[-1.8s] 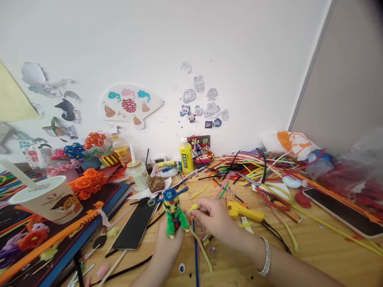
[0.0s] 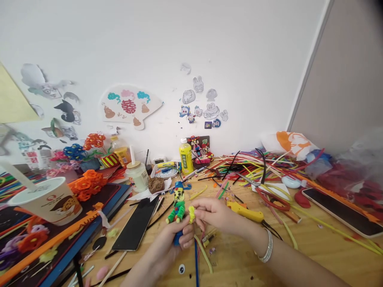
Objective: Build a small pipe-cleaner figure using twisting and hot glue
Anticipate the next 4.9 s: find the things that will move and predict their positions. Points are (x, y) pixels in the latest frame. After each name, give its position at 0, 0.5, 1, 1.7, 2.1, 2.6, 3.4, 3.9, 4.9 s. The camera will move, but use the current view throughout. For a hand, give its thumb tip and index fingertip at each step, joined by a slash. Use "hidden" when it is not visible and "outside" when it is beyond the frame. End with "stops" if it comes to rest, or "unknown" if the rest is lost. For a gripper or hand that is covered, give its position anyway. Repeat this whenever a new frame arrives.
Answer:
left hand: (193, 217)/(188, 228) (196, 216)/(192, 220) (192, 212)/(192, 224) (193, 217)/(191, 227) (192, 213)/(188, 223) (197, 220)/(191, 222) (194, 214)/(191, 218) (196, 216)/(191, 219) (190, 221)/(188, 221)
right hand: (192, 213)/(190, 218) (191, 209)/(193, 212) (192, 208)/(193, 215) (194, 214)/(189, 215) (192, 212)/(188, 214) (192, 206)/(196, 210) (193, 208)/(197, 212) (192, 207)/(196, 209) (193, 218)/(194, 222)

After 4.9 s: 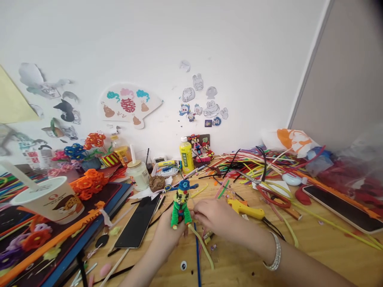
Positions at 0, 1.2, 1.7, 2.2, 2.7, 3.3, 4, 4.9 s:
green and blue pipe-cleaner figure: (181, 210) (162, 208) (165, 209) (172, 210) (164, 210) (172, 209) (171, 209) (169, 209)
yellow coiled pipe-cleaner piece: hidden (188, 208) (191, 213) (196, 219) (191, 209) (193, 216) (192, 214) (193, 211)
left hand: (191, 219)/(190, 218) (183, 207)/(180, 209) (186, 212)/(183, 214) (191, 217)/(187, 217) (187, 208)/(182, 215) (192, 212)/(189, 218) (190, 211)/(186, 215) (191, 210)/(185, 216)
right hand: (194, 215)/(195, 219) (193, 221)/(196, 229) (195, 207)/(195, 219) (199, 211)/(203, 220) (190, 212)/(190, 228) (196, 210)/(200, 214) (201, 221)/(190, 219) (194, 211)/(194, 217)

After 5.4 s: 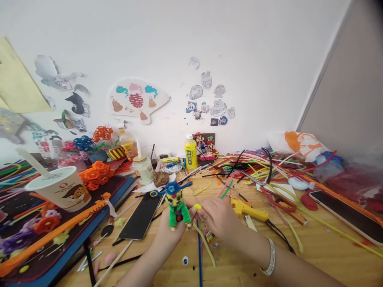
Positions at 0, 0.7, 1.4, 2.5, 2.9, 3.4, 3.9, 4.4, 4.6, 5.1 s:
green and blue pipe-cleaner figure: (178, 210) (179, 208) (182, 212) (183, 205) (185, 206) (183, 207) (183, 208) (185, 211) (185, 212) (181, 210)
yellow hot glue gun: (246, 210) (246, 210) (246, 210) (246, 210) (246, 210) (238, 206) (243, 195) (234, 204) (235, 204) (238, 203)
left hand: (200, 213)/(193, 217) (198, 207)/(196, 218) (198, 214)/(195, 224) (201, 209)/(195, 204) (203, 209)/(200, 217) (196, 213)/(196, 214) (189, 215)/(192, 208) (188, 217)/(193, 215) (187, 218)/(193, 220) (186, 213)/(191, 207)
right hand: (200, 209)/(203, 218) (202, 210)/(204, 217) (202, 209)/(202, 218) (207, 207)/(205, 209) (208, 215)/(207, 219) (250, 211)/(241, 203) (236, 198)/(235, 206) (227, 207)/(229, 219) (227, 207)/(225, 214) (231, 206)/(234, 217)

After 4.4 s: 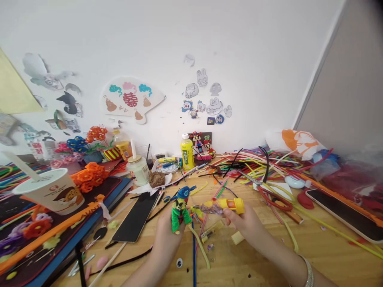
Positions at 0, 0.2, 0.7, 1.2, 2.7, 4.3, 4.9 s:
green and blue pipe-cleaner figure: (180, 213) (180, 214) (175, 212) hidden (182, 217) (200, 223) (200, 222)
yellow coiled pipe-cleaner piece: (197, 211) (197, 212) (192, 206) hidden (205, 221) (205, 235) (204, 234)
left hand: (183, 218)/(188, 216) (182, 220)/(188, 221) (180, 215)/(186, 208) unknown
right hand: (222, 208)/(224, 220) (222, 209)/(220, 215) (226, 207)/(229, 218) (224, 208)/(225, 215) (228, 236)/(212, 228) (212, 226)/(217, 233) (213, 227)/(210, 225)

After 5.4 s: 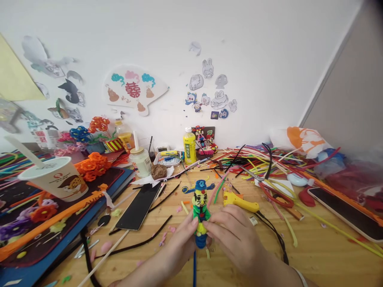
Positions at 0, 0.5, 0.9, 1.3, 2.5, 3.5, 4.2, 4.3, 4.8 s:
left hand: (199, 218)/(210, 214) (198, 219)/(212, 216) (199, 220)/(209, 212) (198, 225)/(213, 215) (198, 225)/(211, 217) (203, 236)/(211, 216) (204, 227)/(213, 215) (205, 224)/(211, 208) (207, 224)/(210, 203)
right hand: (212, 228)/(204, 225) (216, 232)/(204, 226) (213, 234)/(207, 224) (215, 238)/(206, 231) (211, 237)/(209, 226) (212, 233)/(210, 216) (213, 231)/(207, 226) (211, 234)/(207, 226) (212, 232)/(208, 229)

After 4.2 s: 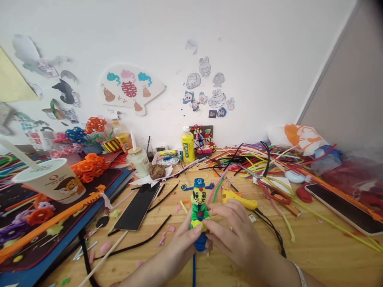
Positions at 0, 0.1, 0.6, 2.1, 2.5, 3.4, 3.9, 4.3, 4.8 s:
green and blue pipe-cleaner figure: (199, 214) (200, 214) (201, 216) (205, 219) (208, 225) (208, 226) (206, 223) (209, 217) (208, 208)
yellow coiled pipe-cleaner piece: (199, 226) (199, 225) (199, 226) (210, 230) (210, 235) (212, 235) (208, 234) (208, 223) (208, 217)
left hand: (202, 226)/(211, 214) (203, 223)/(209, 206) (205, 223)/(208, 202) (201, 219)/(211, 211) (205, 215)/(213, 223) (209, 221)/(216, 210) (207, 217)/(215, 208) (201, 208)/(215, 222) (209, 226)/(212, 214)
right hand: (211, 229)/(205, 225) (209, 233)/(205, 225) (210, 230)/(206, 228) (216, 213)/(218, 207) (212, 216)/(215, 206) (211, 221)/(209, 206) (222, 196)/(218, 196) (223, 192)/(221, 197) (214, 202)/(212, 191)

